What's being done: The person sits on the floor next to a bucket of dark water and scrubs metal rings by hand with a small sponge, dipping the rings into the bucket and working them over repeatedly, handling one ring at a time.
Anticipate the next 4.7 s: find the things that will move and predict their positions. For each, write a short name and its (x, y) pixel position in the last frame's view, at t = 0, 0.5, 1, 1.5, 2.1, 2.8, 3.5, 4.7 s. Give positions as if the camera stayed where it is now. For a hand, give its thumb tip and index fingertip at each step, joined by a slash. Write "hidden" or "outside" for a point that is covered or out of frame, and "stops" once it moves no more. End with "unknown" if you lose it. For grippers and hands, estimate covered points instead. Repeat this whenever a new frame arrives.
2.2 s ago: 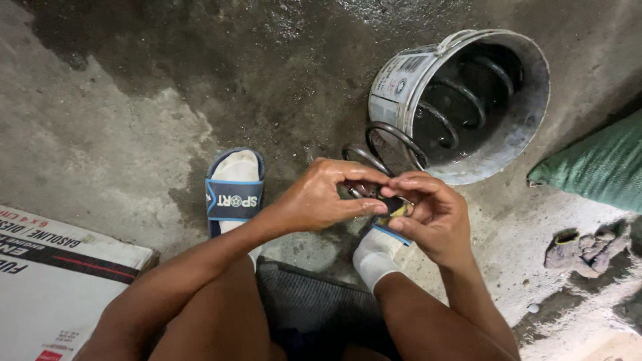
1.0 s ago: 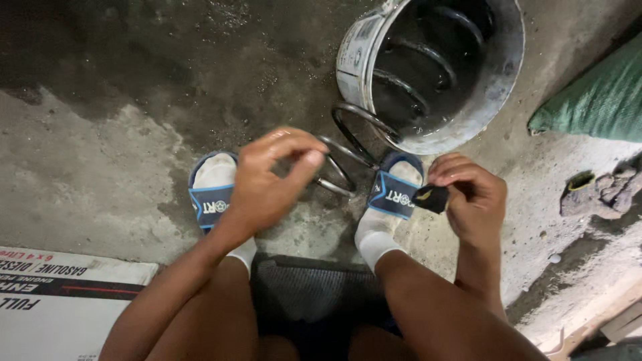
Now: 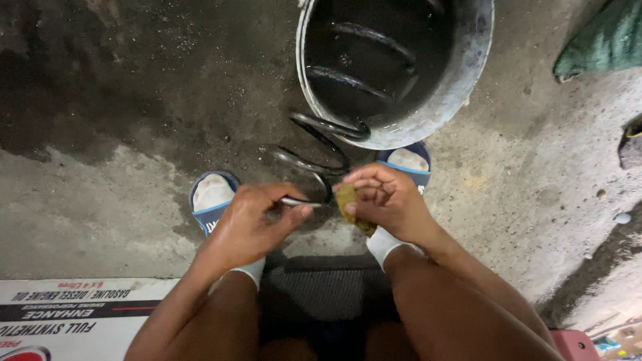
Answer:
small yellow and black scrubbing sponge: (352, 206) (343, 196) (335, 202) hidden hidden hidden hidden hidden
left hand: (307, 210)/(303, 204) (304, 199)/(295, 218) (308, 198)/(300, 212) (304, 197)/(297, 211) (299, 192)/(296, 210) (295, 181)/(295, 198) (298, 182)/(295, 201) (308, 183)/(305, 200)
right hand: (356, 206)/(353, 185) (341, 204)/(345, 184) (337, 212)/(333, 192) (328, 217)/(322, 212) (322, 218)/(315, 203) (320, 203)/(309, 192) (327, 198)/(309, 179) (341, 197)/(334, 182)

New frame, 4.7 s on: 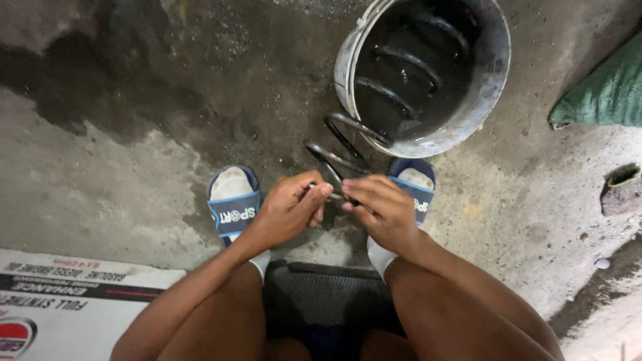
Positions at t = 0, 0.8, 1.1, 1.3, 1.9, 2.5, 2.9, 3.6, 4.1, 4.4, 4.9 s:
black metal coil spring: (376, 110) (373, 109) (368, 107) (364, 109) (366, 104) (350, 88) (347, 71) (391, 75) (395, 70) stops
small yellow and black scrubbing sponge: hidden hidden hidden hidden hidden hidden hidden (293, 143) (305, 112) (311, 121) (295, 113)
left hand: (327, 187)/(321, 204) (320, 186)/(315, 203) (317, 182)/(313, 198) (312, 183)/(308, 200) (306, 173)/(303, 192) (262, 119)/(265, 147) (225, 92)/(252, 110) (313, 81)/(325, 84) (321, 72)/(332, 81) (318, 70)/(331, 85) (308, 79)/(324, 74)
right hand: (353, 206)/(349, 190) (343, 201)/(339, 190) (342, 200)/(338, 183) (342, 202)/(337, 191) (335, 201)/(334, 182) (415, 126)/(390, 122) (376, 138)/(360, 128) (306, 152)/(291, 130) (323, 146)/(318, 127) (323, 146)/(322, 124) (311, 142)/(309, 119)

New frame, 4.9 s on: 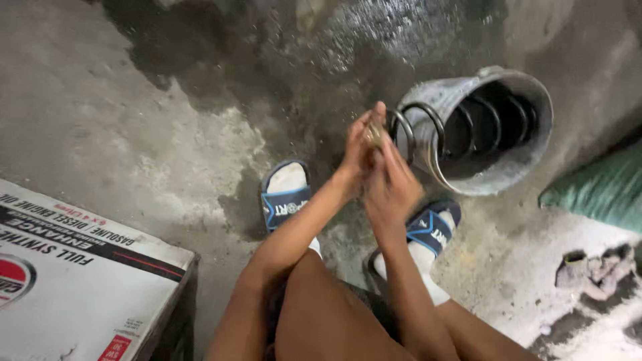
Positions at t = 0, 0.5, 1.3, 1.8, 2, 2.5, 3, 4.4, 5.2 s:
small yellow and black scrubbing sponge: (373, 136) (378, 165) (368, 124) (382, 158) (366, 115) (363, 136) (379, 169) (379, 169) hidden
left hand: (373, 112)/(384, 113) (373, 111)/(377, 129) (372, 127)/(384, 136) (372, 109)/(378, 130) (371, 119)/(378, 136) (388, 106)/(387, 127) (391, 102)/(382, 123) (380, 110)/(382, 125) (379, 113)/(370, 136)
right hand: (378, 165)/(383, 145) (377, 164)/(384, 142) (375, 156)/(378, 135) (382, 156)/(388, 135) (373, 140)/(375, 118) (376, 162)/(378, 144) (380, 170)/(384, 150) (384, 173)/(388, 154) (468, 182)/(462, 173)

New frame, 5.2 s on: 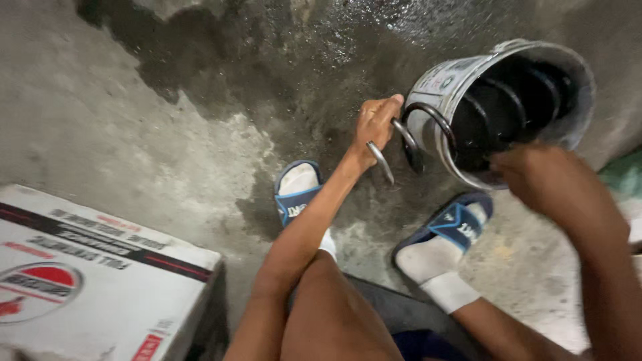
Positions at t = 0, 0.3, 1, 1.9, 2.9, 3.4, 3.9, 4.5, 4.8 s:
black metal coil spring: (463, 120) (433, 131) (431, 145) (437, 141) (447, 140) (444, 142) stops
small yellow and black scrubbing sponge: hidden hidden (355, 199) (349, 192) (334, 186) (342, 190) (348, 190) (353, 202) (350, 203)
left hand: (394, 100)/(386, 125) (362, 110)/(365, 118) (286, 126)/(312, 138) (320, 126)/(328, 129) (329, 141)/(334, 130) (330, 135)/(332, 129) (328, 132)/(329, 125) (331, 142)/(332, 132) (332, 140)/(332, 132)
right hand: (499, 168)/(492, 159) (461, 173)/(449, 166) (352, 220)/(359, 197) (349, 216)/(352, 194) (356, 216)/(346, 183) (363, 219)/(348, 175) (375, 215)/(350, 173) (368, 220)/(350, 174) (365, 220)/(351, 174)

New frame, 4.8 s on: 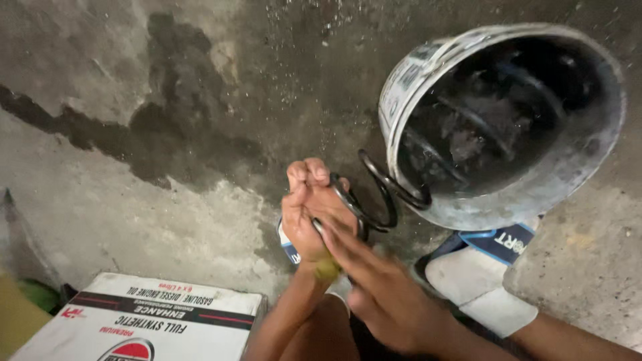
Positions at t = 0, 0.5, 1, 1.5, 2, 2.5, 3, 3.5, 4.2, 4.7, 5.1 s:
black metal coil spring: (426, 160) (429, 159) (430, 158) (441, 129) (428, 102) (407, 159) (401, 168) (394, 181) (415, 178) (415, 178) (418, 162)
small yellow and black scrubbing sponge: (327, 269) (316, 253) (501, 208) (420, 200) (509, 104) (435, 146) (442, 69) (385, 150) (329, 229) (431, 144) (505, 81)
left hand: (300, 189)/(300, 178) (303, 189)/(304, 177) (309, 188)/(308, 177) (318, 151)/(328, 148) (346, 88)/(361, 103) (310, 92)/(280, 85) (319, 128)/(331, 102) (328, 132)/(368, 119) (201, 121)/(271, 99) (226, 114)/(289, 94) (310, 109)/(339, 127)
right hand: (343, 292)/(329, 225) (327, 279)/(323, 225) (534, 233)/(505, 196) (428, 219)/(404, 198) (518, 126)/(504, 107) (403, 174)/(401, 159) (433, 97)/(411, 44) (403, 159)/(387, 124) (338, 213)/(245, 230) (405, 162)/(396, 147) (504, 94)/(502, 73)

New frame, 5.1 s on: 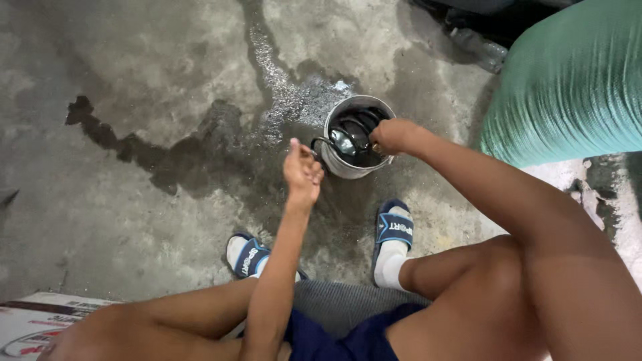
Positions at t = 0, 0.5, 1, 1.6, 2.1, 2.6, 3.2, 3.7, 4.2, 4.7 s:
small yellow and black scrubbing sponge: (376, 146) (376, 111) (349, 120) (370, 108) (365, 112) (368, 120) (357, 126) (329, 127) (323, 135) (327, 133)
left hand: (294, 137)/(306, 149) (385, 161)/(379, 163) (366, 178)/(363, 168) (361, 110)/(357, 94) (364, 108)/(367, 102) (362, 107)/(365, 113) (354, 124)/(358, 130) (324, 112)/(326, 114) (319, 121)/(320, 119) (319, 122)/(321, 117)
right hand: (376, 150)/(375, 146) (378, 113)/(372, 111) (354, 119)/(352, 115) (359, 89)/(358, 103) (362, 109)/(361, 110) (367, 111)/(367, 110) (355, 125)/(354, 117) (334, 125)/(338, 127) (327, 122)/(327, 126) (328, 113)/(329, 118)

